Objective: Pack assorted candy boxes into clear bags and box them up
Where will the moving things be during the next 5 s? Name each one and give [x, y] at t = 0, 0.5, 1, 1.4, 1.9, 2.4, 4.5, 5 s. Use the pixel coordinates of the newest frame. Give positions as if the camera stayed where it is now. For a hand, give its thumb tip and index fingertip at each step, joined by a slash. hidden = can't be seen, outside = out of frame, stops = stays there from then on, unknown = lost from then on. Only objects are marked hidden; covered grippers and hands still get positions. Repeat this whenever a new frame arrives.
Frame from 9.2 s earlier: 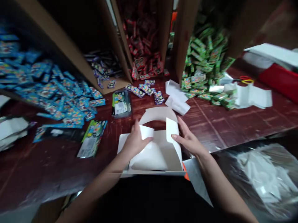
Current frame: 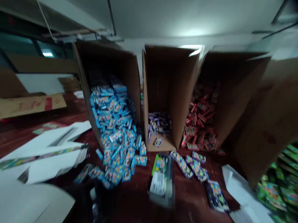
cardboard carton of purple candy: [165, 99] [165, 99] [165, 99] [161, 97] [163, 98] [166, 94] [167, 113] [167, 113]

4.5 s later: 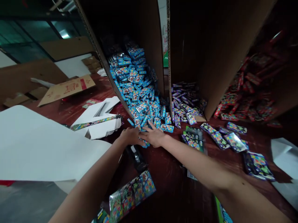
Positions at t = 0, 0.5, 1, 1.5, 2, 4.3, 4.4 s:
blue candy box: hidden [223, 164] [268, 218] stops
right hand: [151, 143]/[139, 136] [225, 180]/[224, 155] outside unknown

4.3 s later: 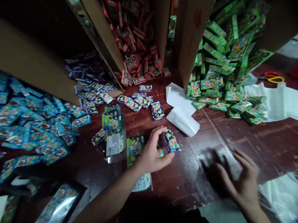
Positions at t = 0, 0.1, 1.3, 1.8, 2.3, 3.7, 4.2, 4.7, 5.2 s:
cardboard carton of red candy: [133, 37] [133, 37] [133, 37] [133, 37] [133, 37] [133, 37] [133, 37] [133, 37] outside
blue candy box: [160, 151] [160, 151] [163, 151] [169, 152] [169, 153] hidden hidden hidden hidden
purple candy box: [171, 141] [175, 148] [178, 153] [178, 157] [176, 157] hidden hidden hidden hidden
left hand: [169, 151]/[166, 128] [173, 158]/[172, 134] [163, 161]/[167, 138] [173, 161]/[175, 140] [173, 157]/[174, 141] unknown

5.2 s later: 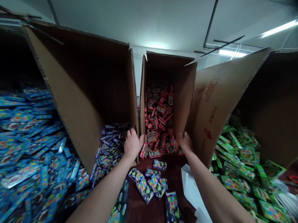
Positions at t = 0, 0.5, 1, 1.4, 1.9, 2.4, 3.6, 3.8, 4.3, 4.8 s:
cardboard carton of red candy: [165, 105] [168, 105] [171, 143] stops
left hand: [141, 135]/[135, 128] [146, 142]/[134, 128] [180, 142]/[180, 132] [184, 138]/[179, 130] outside outside unknown
right hand: [179, 131]/[182, 130] [189, 143]/[187, 143] [256, 204]/[262, 185] [251, 202]/[245, 178] [277, 209]/[270, 192] [257, 211]/[251, 193] unknown

